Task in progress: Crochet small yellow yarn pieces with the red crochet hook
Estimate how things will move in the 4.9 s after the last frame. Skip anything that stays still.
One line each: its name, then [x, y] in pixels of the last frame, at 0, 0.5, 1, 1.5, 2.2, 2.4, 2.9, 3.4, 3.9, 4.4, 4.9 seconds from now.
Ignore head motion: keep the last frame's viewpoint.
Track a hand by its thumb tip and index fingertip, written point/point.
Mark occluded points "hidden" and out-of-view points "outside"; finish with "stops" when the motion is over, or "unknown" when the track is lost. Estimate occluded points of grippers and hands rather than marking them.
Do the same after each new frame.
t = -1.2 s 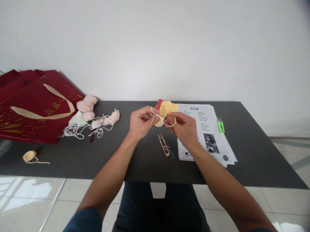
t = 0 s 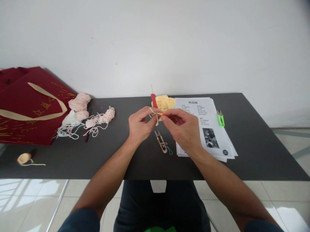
left hand: [159, 115]/[161, 112] [159, 115]/[161, 112] [158, 115]/[160, 111] [161, 117]/[164, 113] [162, 118]/[165, 114] stops
right hand: [162, 117]/[162, 115] [164, 118]/[164, 117] [160, 119]/[163, 118] [161, 117]/[165, 117] [161, 118]/[165, 119] [160, 118]/[165, 119] [161, 119]/[168, 118] [162, 119]/[167, 119] [162, 119]/[168, 119] [162, 121]/[166, 120] [164, 117]/[168, 118]

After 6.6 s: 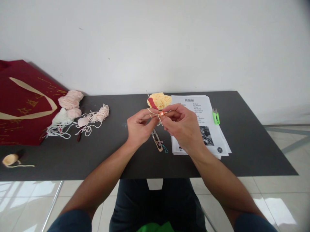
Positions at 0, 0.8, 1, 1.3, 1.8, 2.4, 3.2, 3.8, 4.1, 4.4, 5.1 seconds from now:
left hand: [160, 117]/[158, 112] [158, 119]/[159, 114] [158, 119]/[159, 115] [158, 119]/[161, 115] [157, 117]/[156, 112] [158, 118]/[160, 115] [156, 116]/[157, 111] [155, 115]/[158, 111] [153, 117]/[159, 110] [158, 116]/[160, 110] [158, 116]/[161, 121]
right hand: [161, 117]/[162, 112] [162, 120]/[163, 113] [163, 120]/[163, 113] [163, 121]/[162, 113] [158, 116]/[161, 110] [163, 121]/[163, 109] [160, 114]/[159, 107] [158, 111]/[162, 111] [159, 110]/[165, 111] [161, 113]/[166, 112] [161, 115]/[166, 113]

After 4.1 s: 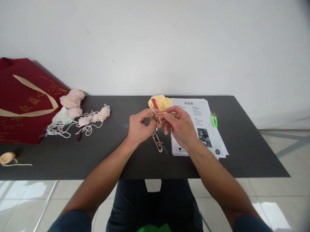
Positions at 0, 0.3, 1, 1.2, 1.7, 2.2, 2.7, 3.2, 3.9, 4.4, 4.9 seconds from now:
red crochet hook: [155, 104] [157, 105] [157, 109] [156, 109] [164, 110] [172, 109] [177, 106] [167, 102] [170, 110] [170, 111] [172, 110]
small yellow crochet piece: [157, 119] [158, 119] [159, 120] [159, 120] [162, 123] [156, 118] [156, 116] [148, 113] [150, 114] stops
orange stitch marker: [162, 114] [163, 114] [163, 118] [162, 118] [165, 117] [161, 113] [162, 110] [155, 115] [156, 113] stops
left hand: [155, 119]/[160, 112] [159, 118]/[162, 112] [160, 118]/[163, 122] [159, 118]/[163, 122] [161, 119]/[162, 117] [159, 113]/[158, 109] [160, 108]/[158, 102] [150, 103]/[150, 103] [156, 110]/[152, 102] [155, 112]/[151, 101] [154, 112]/[151, 101]
right hand: [162, 112]/[166, 113] [163, 115]/[167, 114] [163, 116]/[167, 115] [162, 116]/[167, 115] [169, 105]/[163, 111] [169, 106]/[171, 108] [174, 103]/[175, 105] [162, 99]/[165, 101] [162, 108]/[164, 108] [163, 109]/[165, 110] [165, 108]/[169, 109]

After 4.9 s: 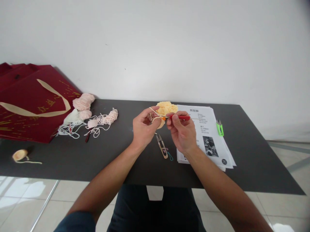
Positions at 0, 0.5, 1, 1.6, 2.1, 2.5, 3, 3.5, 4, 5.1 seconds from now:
red crochet hook: [180, 117] [185, 118] [186, 120] [181, 126] [175, 128] [176, 125] [184, 120] [188, 119] [186, 116] [178, 118]
orange stitch marker: [164, 119] [163, 118] [163, 118] [161, 114] [162, 113] [160, 112] [162, 116] [163, 119] [163, 121] [162, 117]
right hand: [173, 115]/[176, 116] [177, 116]/[181, 116] [176, 120]/[181, 118] [170, 123]/[174, 122] [165, 124]/[166, 123] [166, 123]/[168, 121] [171, 119]/[176, 119] [175, 118]/[180, 117] [177, 116]/[182, 116] [170, 116]/[172, 115]

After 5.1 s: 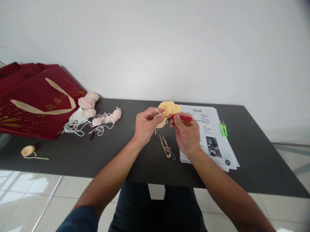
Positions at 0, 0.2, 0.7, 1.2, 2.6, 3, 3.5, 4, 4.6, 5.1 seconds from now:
red crochet hook: [182, 117] [181, 118] [179, 125] [187, 117] [180, 118] [181, 118] [189, 119] [190, 121] [190, 122] [187, 127]
right hand: [175, 115]/[176, 114] [174, 116]/[175, 115] [169, 124]/[171, 120] [178, 116]/[182, 116] [174, 117]/[176, 115] [175, 116]/[177, 115] [178, 118]/[183, 118] [177, 120]/[182, 119] [178, 120]/[183, 120] [174, 123]/[178, 123]

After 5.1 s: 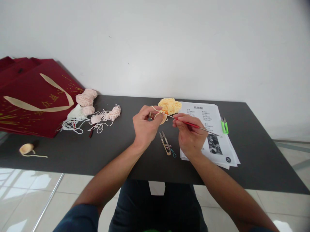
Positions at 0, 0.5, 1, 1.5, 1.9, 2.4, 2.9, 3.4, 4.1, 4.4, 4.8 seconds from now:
red crochet hook: [189, 124] [179, 128] [185, 117] [189, 121] [194, 117] [189, 112] [189, 113] [183, 113] [182, 118] [180, 123] [186, 115]
orange stitch marker: [166, 112] [166, 111] [168, 111] [167, 117] [167, 118] [169, 116] [169, 117] [168, 116] [170, 113] [169, 114] [169, 118]
left hand: [162, 114]/[162, 109] [165, 112]/[160, 104] [167, 114]/[163, 103] [161, 115]/[163, 107] [164, 115]/[164, 107] [167, 115]/[165, 109] [166, 115]/[165, 110] [166, 117]/[166, 109] [168, 113]/[162, 103] [165, 111]/[161, 102] [168, 116]/[164, 103]
right hand: [176, 120]/[180, 120] [169, 125]/[170, 122] [175, 116]/[178, 114] [177, 119]/[180, 118] [180, 115]/[186, 115] [181, 111]/[184, 112] [181, 112]/[185, 113] [178, 111]/[180, 112] [174, 117]/[176, 114] [170, 122]/[172, 117] [178, 114]/[181, 113]

